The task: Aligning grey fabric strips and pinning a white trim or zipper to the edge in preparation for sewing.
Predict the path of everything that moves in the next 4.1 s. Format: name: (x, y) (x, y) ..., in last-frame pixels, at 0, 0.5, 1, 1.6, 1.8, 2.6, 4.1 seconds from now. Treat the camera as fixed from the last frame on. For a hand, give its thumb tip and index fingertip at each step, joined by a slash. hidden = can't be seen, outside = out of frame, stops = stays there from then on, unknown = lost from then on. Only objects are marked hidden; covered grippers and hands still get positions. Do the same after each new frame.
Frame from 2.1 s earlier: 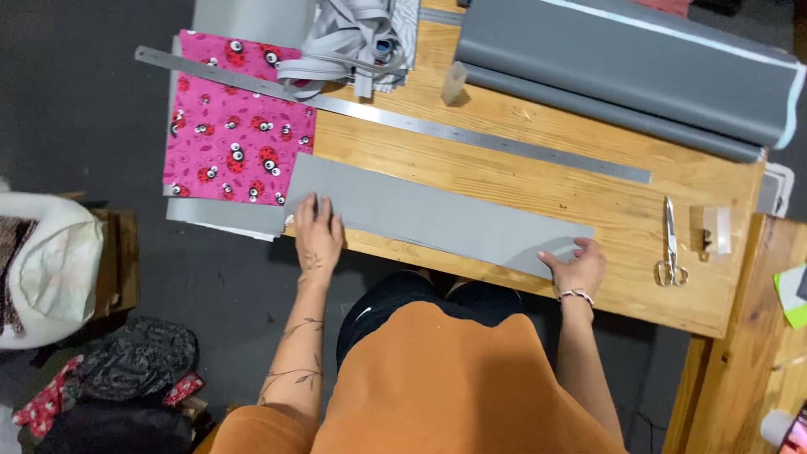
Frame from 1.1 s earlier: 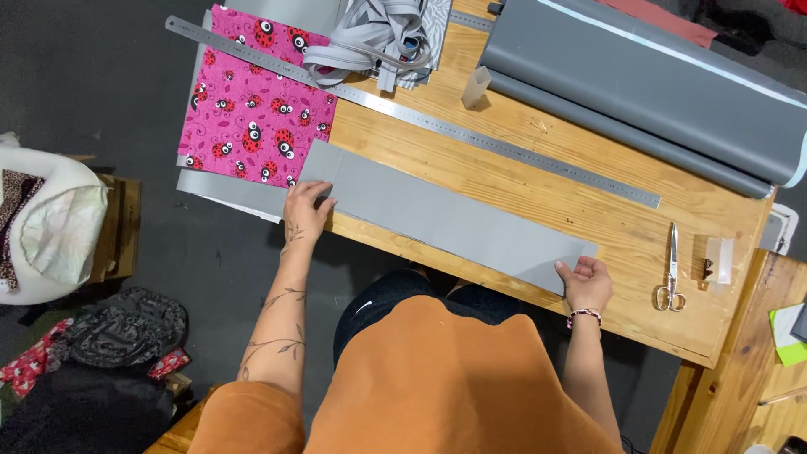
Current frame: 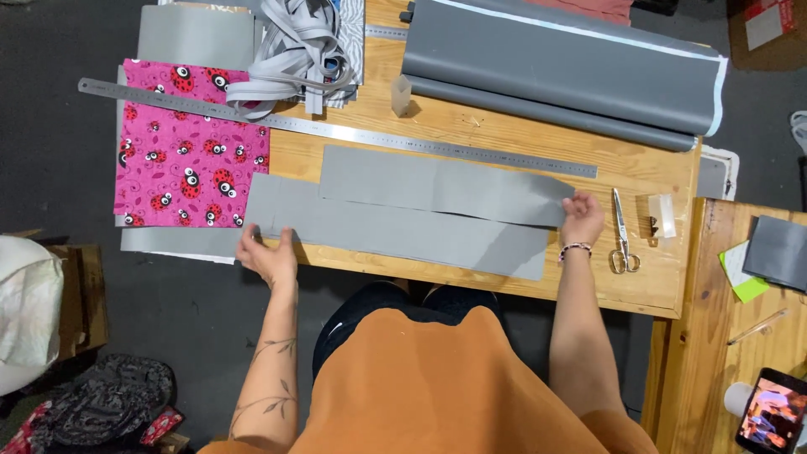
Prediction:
long shiny grey fabric strip: (393, 232) (391, 229) (380, 230) (430, 245) (439, 246) (450, 239) (480, 256)
left hand: (290, 231)/(255, 229) (292, 229)/(275, 240) (318, 238)/(292, 243) (413, 248)/(401, 219) (460, 247)/(456, 219) (482, 258)/(484, 223) (476, 294)/(490, 276)
right hand: (566, 196)/(575, 190) (513, 241)/(561, 233) (502, 266)/(516, 245) (549, 261)/(567, 239) (566, 240)/(588, 229) (574, 246)/(585, 236) (597, 249)/(602, 246)

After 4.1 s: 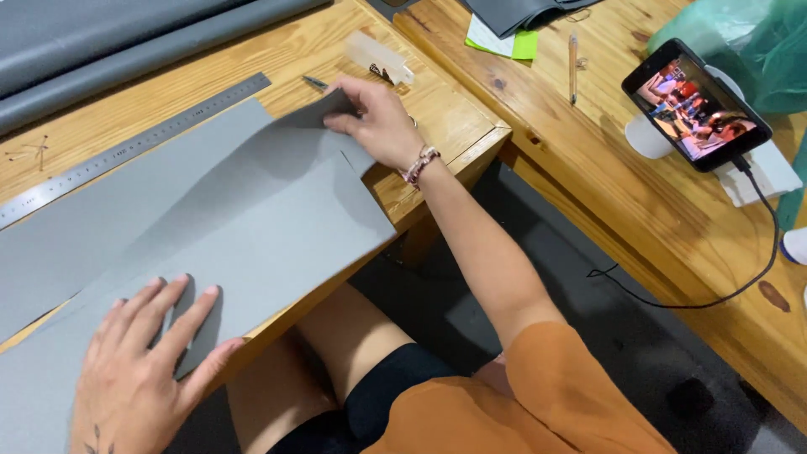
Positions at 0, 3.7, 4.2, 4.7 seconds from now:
long shiny grey fabric strip: (139, 284) (98, 348) (121, 349) (123, 345)
right hand: (326, 122)/(320, 109) (358, 207)/(345, 186) (360, 214)/(342, 192) (363, 213)/(346, 198)

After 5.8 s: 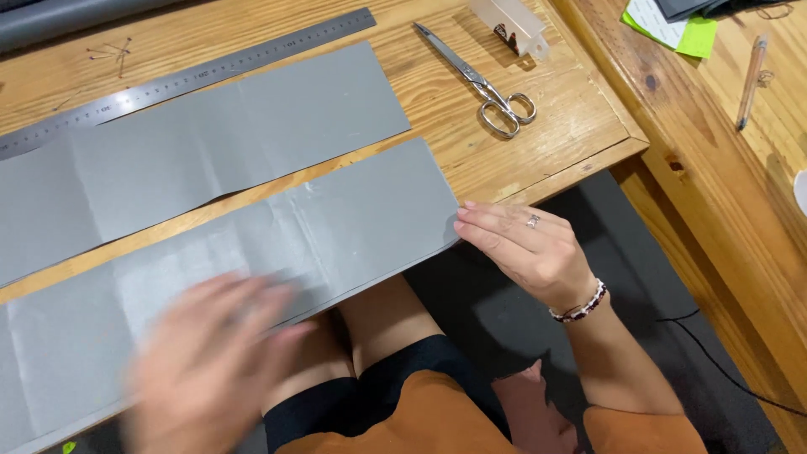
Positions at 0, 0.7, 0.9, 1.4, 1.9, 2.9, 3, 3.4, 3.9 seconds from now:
long shiny grey fabric strip: (164, 303) (199, 289) (200, 290) (191, 295) (68, 355) (58, 360) (58, 360) (56, 357) (131, 309)
left hand: (298, 323)/(283, 294) (393, 263)/(426, 241) (390, 266)/(424, 242) (385, 274)/(420, 245) (238, 360)/(223, 326) (179, 368)/(192, 372) (179, 368)/(192, 372) (179, 374)/(201, 360) (276, 315)/(234, 336)
right hand: (471, 227)/(457, 226) (477, 237)/(470, 220) (494, 208)/(481, 200) (444, 222)/(424, 187) (438, 226)/(420, 198) (439, 224)/(420, 194) (438, 222)/(420, 195) (439, 223)/(419, 194) (434, 234)/(422, 152)

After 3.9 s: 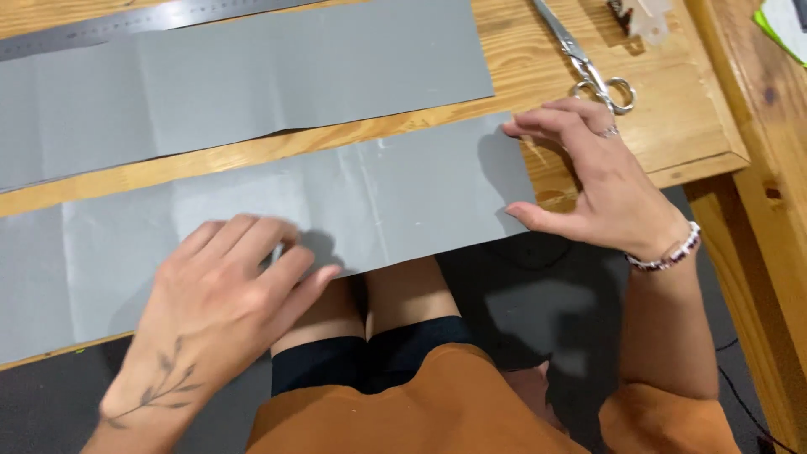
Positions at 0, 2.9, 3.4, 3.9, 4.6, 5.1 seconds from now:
long shiny grey fabric strip: (195, 227) (132, 255) (206, 233) (196, 239) (157, 251) (169, 254)
left hand: (333, 263)/(290, 276) outside/(3, 343) unknown
right hand: (508, 212)/(518, 120) (501, 199)/(482, 141) (492, 195)/(478, 139) (497, 211)/(478, 144) (477, 132)/(381, 100) outside

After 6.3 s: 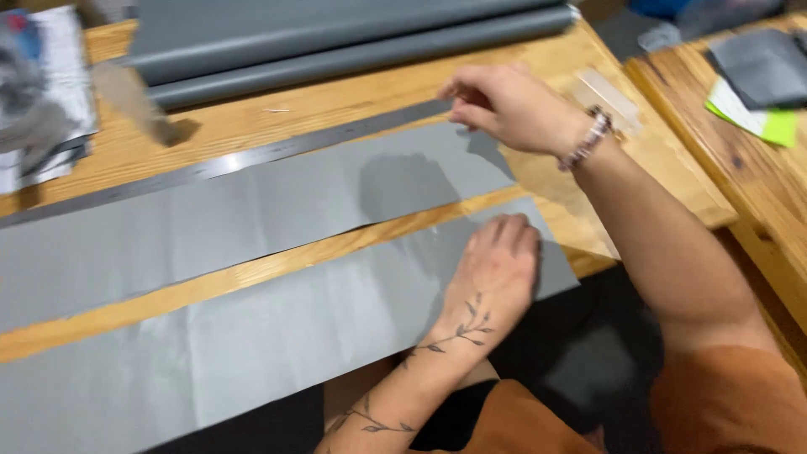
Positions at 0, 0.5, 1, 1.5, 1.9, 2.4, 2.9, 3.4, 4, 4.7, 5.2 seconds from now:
long shiny grey fabric strip: (252, 340) (300, 321) (300, 326) (302, 327) (304, 328) (307, 330) (270, 345) (283, 348) (303, 329) (336, 311) (333, 310)
small sewing pin: hidden (550, 220) (542, 223) (536, 223) (532, 216) (538, 219) stops
small sewing pin: hidden hidden hidden hidden hidden hidden hidden hidden (568, 208) (577, 280) (574, 281)
left hand: (522, 257)/(529, 246) (539, 254)/(533, 235) (535, 254)/(524, 214) (530, 255)/(524, 211) (523, 257)/(525, 213) (528, 255)/(525, 213) (550, 280)/(529, 247) (524, 267)/(493, 226) (559, 273)/(538, 219) (559, 278)/(552, 271) (561, 278)/(556, 265)
right hand: (454, 112)/(444, 100) (556, 228)/(557, 214) (542, 233)/(547, 235) (544, 233)/(548, 232) (541, 227)/(544, 226) (532, 229)/(553, 190) (286, 161)/(288, 155) (253, 130)/(248, 130) (571, 210)/(574, 204) (578, 285)/(582, 293) (567, 287)/(572, 290)

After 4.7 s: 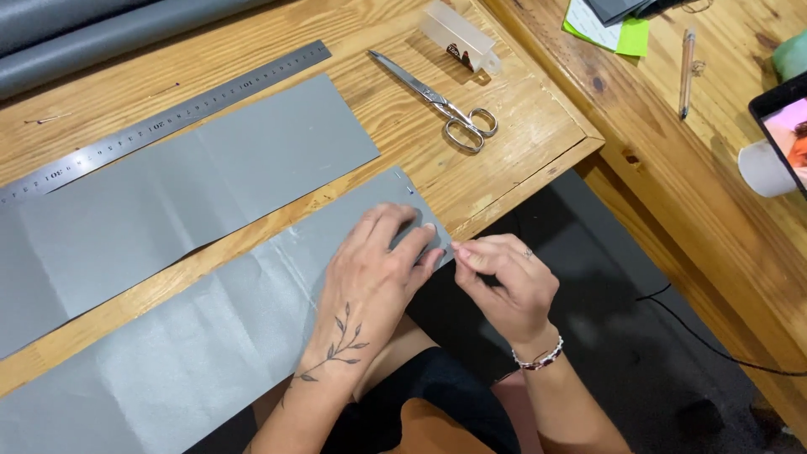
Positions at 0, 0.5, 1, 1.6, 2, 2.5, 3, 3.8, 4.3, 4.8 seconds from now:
long shiny grey fabric strip: (164, 366) (161, 366) (157, 371) (163, 367) (163, 372) (151, 384) (159, 390) (129, 394) (110, 424) outside
small sewing pin: (410, 187) (410, 187) (410, 187) (410, 187) (410, 187) (409, 190) (399, 194) (381, 201) stops
small sewing pin: (453, 246) (449, 249) (445, 246) (438, 238) (431, 226) (402, 209) (368, 190) hidden hidden hidden
left hand: (435, 248)/(424, 243) (437, 247)/(433, 233) (438, 249)/(428, 237) (439, 255)/(429, 238) (436, 254)/(430, 240) (390, 231)/(401, 208) (345, 212)/(372, 217) (178, 434)/(147, 417) outside outside
right hand: (455, 251)/(459, 259) (444, 257)/(448, 259) (446, 255)/(444, 251) (439, 256)/(445, 245) (438, 245)/(444, 231) (491, 231)/(475, 232) (472, 250)/(463, 250) (415, 242)/(404, 238) (268, 320)/(267, 323) (167, 422)/(168, 255)

